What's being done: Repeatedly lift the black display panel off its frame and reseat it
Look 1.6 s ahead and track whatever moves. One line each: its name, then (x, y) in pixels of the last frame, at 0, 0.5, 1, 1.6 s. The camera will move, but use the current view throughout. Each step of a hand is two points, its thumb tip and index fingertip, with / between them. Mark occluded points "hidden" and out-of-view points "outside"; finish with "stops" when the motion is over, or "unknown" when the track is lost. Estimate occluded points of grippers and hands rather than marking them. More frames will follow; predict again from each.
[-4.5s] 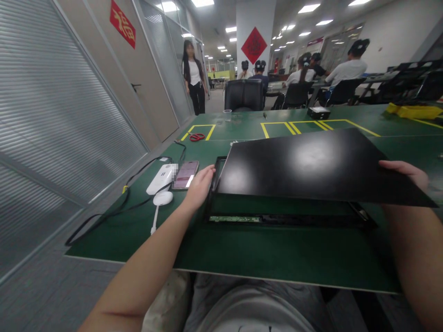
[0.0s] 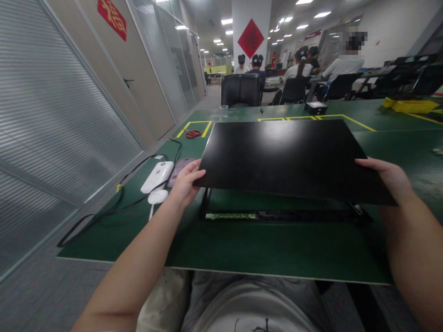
black display panel: (284, 159) (264, 169) (265, 173) (266, 176)
left hand: (207, 173)/(206, 162) (205, 178)/(202, 167) (209, 185)/(204, 171) (208, 186)/(205, 172)
right hand: (351, 165)/(350, 161) (342, 167)/(331, 164) (345, 165)/(337, 165) (341, 167)/(333, 169)

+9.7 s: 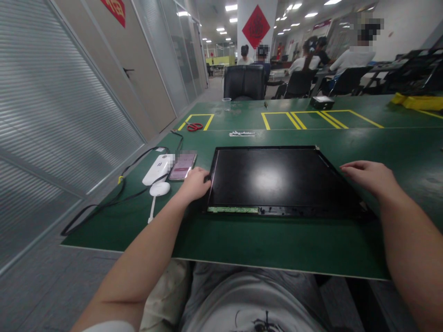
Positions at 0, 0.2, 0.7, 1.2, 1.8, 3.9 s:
black display panel: (273, 178) (273, 178) (273, 173) (273, 174) (272, 172) (283, 159)
left hand: (209, 181)/(210, 177) (208, 181)/(212, 177) (213, 172)/(216, 164) (214, 171)/(213, 163) (221, 170)/(215, 162) (218, 167)/(219, 154)

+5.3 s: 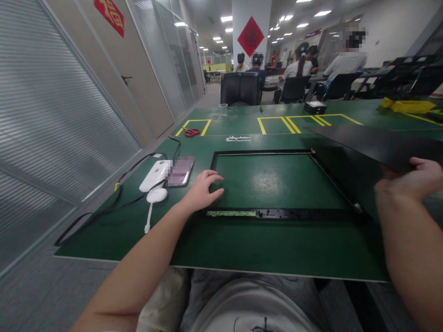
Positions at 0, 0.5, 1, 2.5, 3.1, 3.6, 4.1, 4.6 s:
black display panel: hidden (382, 152) (375, 153) (371, 152) (343, 145) (306, 156) (280, 161) (259, 168)
left hand: (223, 190)/(224, 182) (224, 193)/(226, 185) (224, 194)/(226, 186) (224, 195)/(227, 187) (219, 181)/(219, 173) (205, 164)/(211, 168) (204, 169)/(209, 157) (201, 169)/(206, 155)

